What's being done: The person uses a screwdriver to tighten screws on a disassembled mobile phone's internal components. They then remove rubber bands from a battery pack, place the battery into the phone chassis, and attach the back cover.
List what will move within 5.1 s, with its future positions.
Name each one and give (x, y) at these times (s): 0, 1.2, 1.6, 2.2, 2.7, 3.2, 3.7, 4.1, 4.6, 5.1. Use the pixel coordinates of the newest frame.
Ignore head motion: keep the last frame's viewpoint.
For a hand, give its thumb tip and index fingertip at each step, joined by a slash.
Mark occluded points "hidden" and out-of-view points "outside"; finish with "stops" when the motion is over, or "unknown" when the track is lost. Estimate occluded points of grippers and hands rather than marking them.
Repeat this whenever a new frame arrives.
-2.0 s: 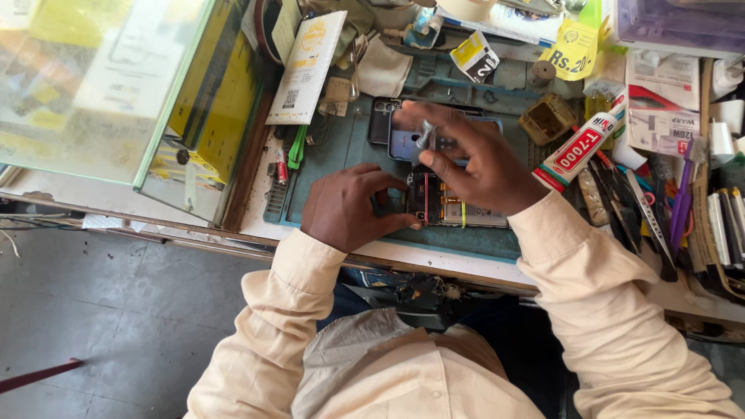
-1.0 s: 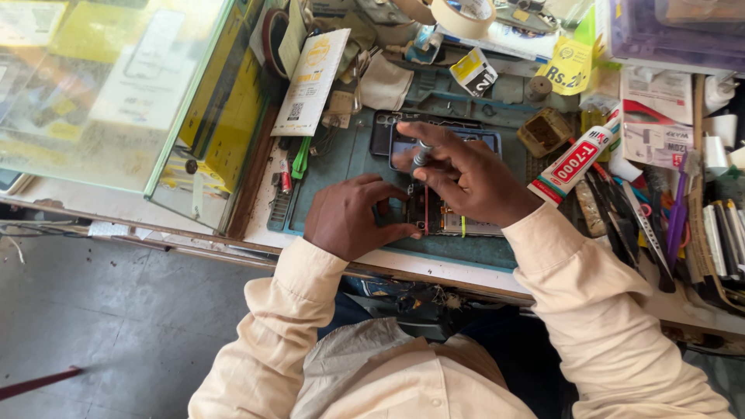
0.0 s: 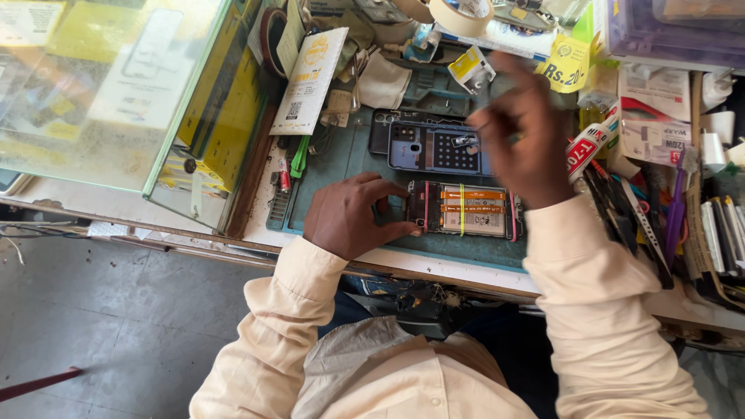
silver precision screwdriver: (482, 99) (516, 123) (516, 127) stops
opened phone with Crown screen film: (463, 209) (463, 209) (463, 209) (463, 209) (463, 209) (463, 209) (464, 218) (474, 230) (516, 206) (509, 222)
red rubber band: (426, 206) (426, 206) (426, 206) (426, 206) (426, 206) (426, 206) (427, 211) (435, 220) (520, 149) (507, 174)
red rubber band: (513, 216) (513, 216) (513, 216) (513, 216) (513, 216) (513, 216) (515, 231) (517, 244) (519, 262) (512, 268)
yellow rubber band: (462, 209) (462, 209) (462, 209) (462, 209) (462, 209) (462, 209) (459, 230) (475, 253) (522, 244) (514, 261)
left hand: (413, 233)/(404, 196) (416, 231)/(404, 194) (416, 233)/(405, 195) (415, 233)/(404, 196) (412, 236)/(404, 198) (416, 239)/(406, 198) (419, 229)/(404, 197) (419, 228)/(399, 189) (500, 274)/(461, 165) (479, 222)/(476, 192)
right hand: (474, 112)/(492, 56) (511, 130)/(511, 117) (489, 138)/(490, 131) (474, 152)/(480, 145) (472, 156)/(482, 147) (486, 176)/(485, 158) (478, 250)/(477, 193) (488, 260)/(491, 203) (554, 230)/(501, 184) (563, 232)/(504, 196)

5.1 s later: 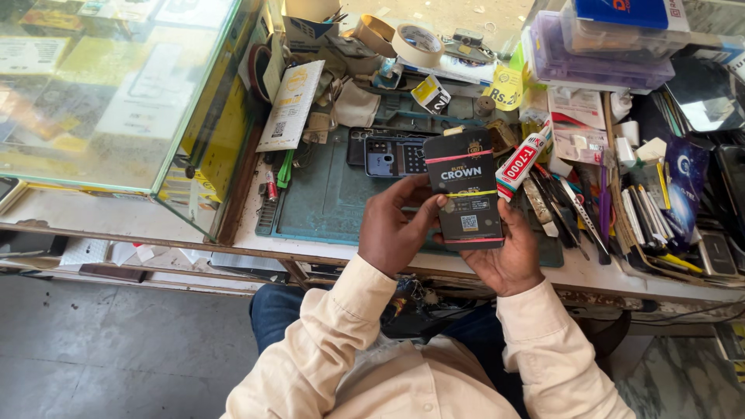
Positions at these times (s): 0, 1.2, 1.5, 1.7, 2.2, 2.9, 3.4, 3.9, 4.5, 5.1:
opened phone with Crown screen film: (464, 190) (451, 198) (435, 191) (427, 188) (421, 199) (433, 201) (423, 199) (432, 203) stops
red rubber band: (459, 156) (440, 165) (415, 155) (397, 153) (395, 160) (408, 161) (409, 161) (439, 170) (442, 174) (445, 175)
red rubber band: (474, 241) (467, 249) (467, 231) (465, 220) (447, 234) (458, 250) (441, 256) (423, 265) (427, 268) (430, 267)
yellow rubber band: (468, 193) (450, 203) (434, 189) (420, 184) (413, 195) (428, 196) (422, 201) (430, 209) stops
left hand: (443, 199)/(437, 178) (412, 157)/(417, 143) (402, 161)/(400, 151) (385, 163)/(386, 155) (385, 173)/(389, 164) (403, 176)/(428, 178) (434, 220)/(411, 165) (446, 235)/(425, 163) (447, 238)/(424, 159) (451, 239)/(427, 157)
right hand: (506, 200)/(460, 183) (494, 207)/(444, 197) (513, 198)/(457, 189) (470, 229)/(459, 197) (444, 242)/(449, 204) (453, 253)/(461, 217) (440, 272)/(450, 230) (459, 213)/(453, 203) (459, 214)/(457, 210) (462, 217)/(459, 210)

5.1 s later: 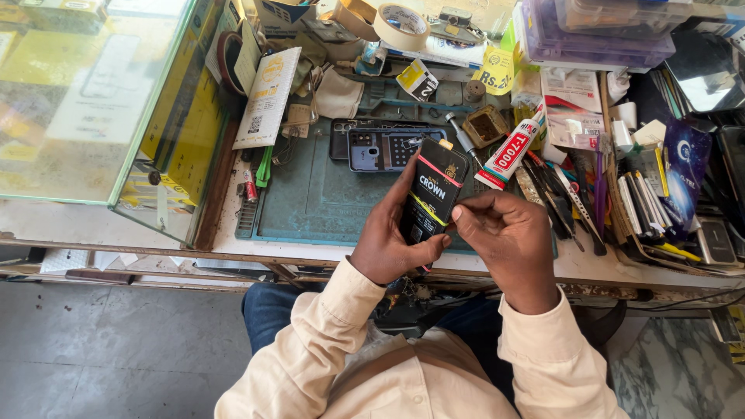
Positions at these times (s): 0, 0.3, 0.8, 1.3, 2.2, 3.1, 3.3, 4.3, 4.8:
opened phone with Crown screen film: (432, 203) (433, 203) (434, 202) (437, 201) (444, 195) (444, 211) stops
red rubber band: (439, 171) (441, 171) (442, 171) (443, 170) (449, 164) (454, 175) stops
red rubber band: (425, 268) (425, 268) (425, 268) (430, 266) hidden (433, 278) stops
yellow rubber band: (428, 211) (430, 211) (432, 211) (434, 209) (441, 205) (442, 217) stops
left hand: (446, 241)/(420, 151) (445, 241)/(421, 155) (446, 241)/(422, 155) (450, 240)/(422, 152) (459, 232)/(415, 146) (459, 246)/(439, 167) stops
right hand: (458, 216)/(455, 208) (459, 214)/(458, 208) (459, 214)/(458, 208) (465, 213)/(463, 203) (479, 207)/(473, 200) (479, 217)/(471, 208) stops

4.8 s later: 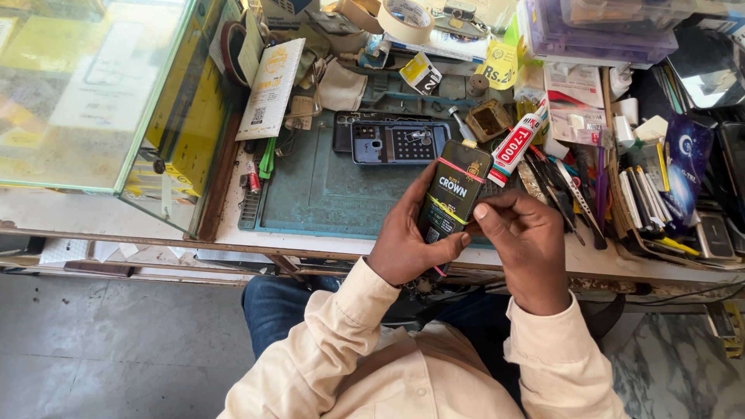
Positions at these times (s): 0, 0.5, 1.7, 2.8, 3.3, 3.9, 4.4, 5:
opened phone with Crown screen film: (451, 205) (446, 201) (447, 202) (437, 227) (434, 257) (430, 266) (431, 267) (436, 272)
red rubber band: (461, 170) (456, 166) (456, 170) (451, 187) (448, 223) (443, 229) (447, 231) (455, 237)
red rubber band: (439, 271) (433, 267) (438, 269) (408, 282) (408, 312) (406, 321) (405, 321) (407, 333)
yellow rubber band: (448, 212) (444, 208) (444, 210) (439, 228) (439, 261) (436, 269) hidden hidden
left hand: (466, 241)/(439, 162) (469, 231)/(435, 157) (469, 234)/(428, 160) (420, 214)/(460, 228) (432, 243)/(450, 277) (429, 249)/(448, 282) (431, 254)/(444, 285) (442, 266)/(451, 225)
right hand: (480, 213)/(477, 204) (480, 210)/(476, 203) (480, 214)/(477, 204) (466, 213)/(472, 196) (462, 230)/(467, 219) (457, 240)/(461, 231) (458, 238)/(464, 226) (462, 243)/(471, 235)

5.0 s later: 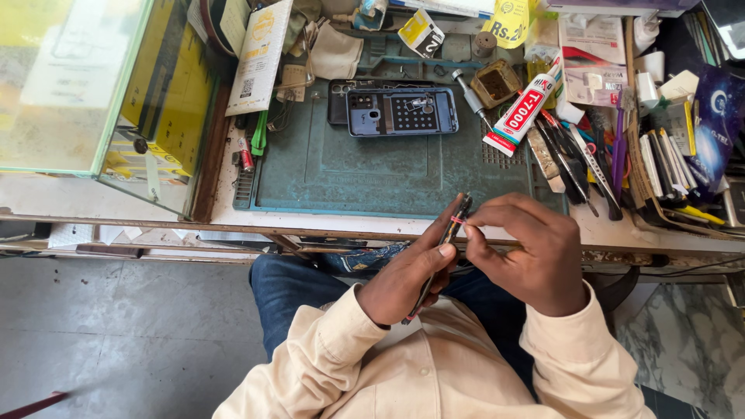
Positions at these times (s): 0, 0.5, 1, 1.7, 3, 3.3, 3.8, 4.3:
opened phone with Crown screen film: (440, 256) (459, 250) (434, 255) (400, 225) (397, 193) (365, 177) (385, 190) (418, 215)
red rubber band: (460, 220) (482, 217) (465, 219) (465, 184) stops
red rubber band: (410, 319) (405, 315) (401, 310) (392, 284) (404, 265) (401, 275) (491, 178) (499, 174)
yellow rubber band: hidden hidden hidden (403, 223) (405, 193) (370, 170) (388, 188) (412, 218)
left hand: (446, 250)/(457, 205) (458, 272)/(470, 209) (438, 244)/(465, 218) (378, 200)/(422, 209) (389, 175)/(407, 189) (346, 154)/(381, 172) (349, 165)/(411, 179) (380, 192)/(439, 222)
right hand: (468, 226)/(477, 217) (506, 199)/(505, 200) (484, 221)/(494, 221) (481, 180)/(487, 171) (417, 275)/(420, 270) (423, 267)/(427, 262) (496, 173)/(492, 163) (428, 223)/(428, 208)

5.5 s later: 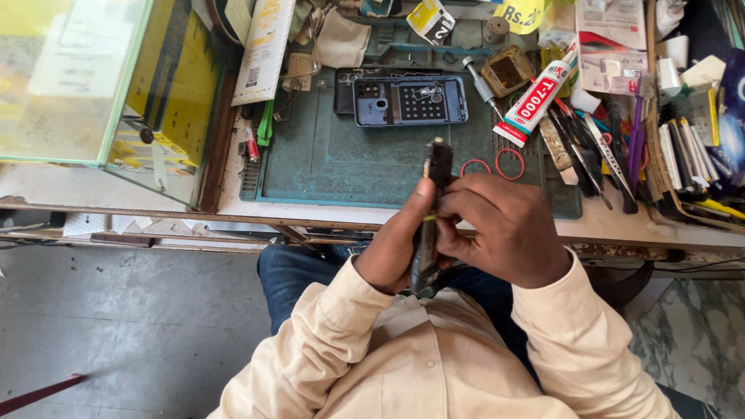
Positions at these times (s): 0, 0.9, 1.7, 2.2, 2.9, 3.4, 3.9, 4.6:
opened phone with Crown screen film: (428, 216) (395, 198) (414, 179) (366, 161) (381, 164) (392, 160) (400, 157) (393, 161)
yellow rubber band: (430, 218) (426, 258) (426, 187) (486, 203) (506, 152) (506, 152) hidden hidden
left hand: (418, 182)/(448, 230) (366, 152)/(419, 165) (377, 134)/(434, 137) (326, 126)/(385, 117) (349, 146)/(380, 114) (369, 144)/(388, 138) (369, 161)/(357, 114) (346, 146)/(356, 131)
right hand: (432, 223)/(448, 210) (445, 292)/(439, 283) (465, 220)/(461, 210) (495, 208)/(489, 198) (415, 234)/(425, 161) (423, 212)/(430, 141) (448, 198)/(434, 156) (443, 195)/(427, 168)

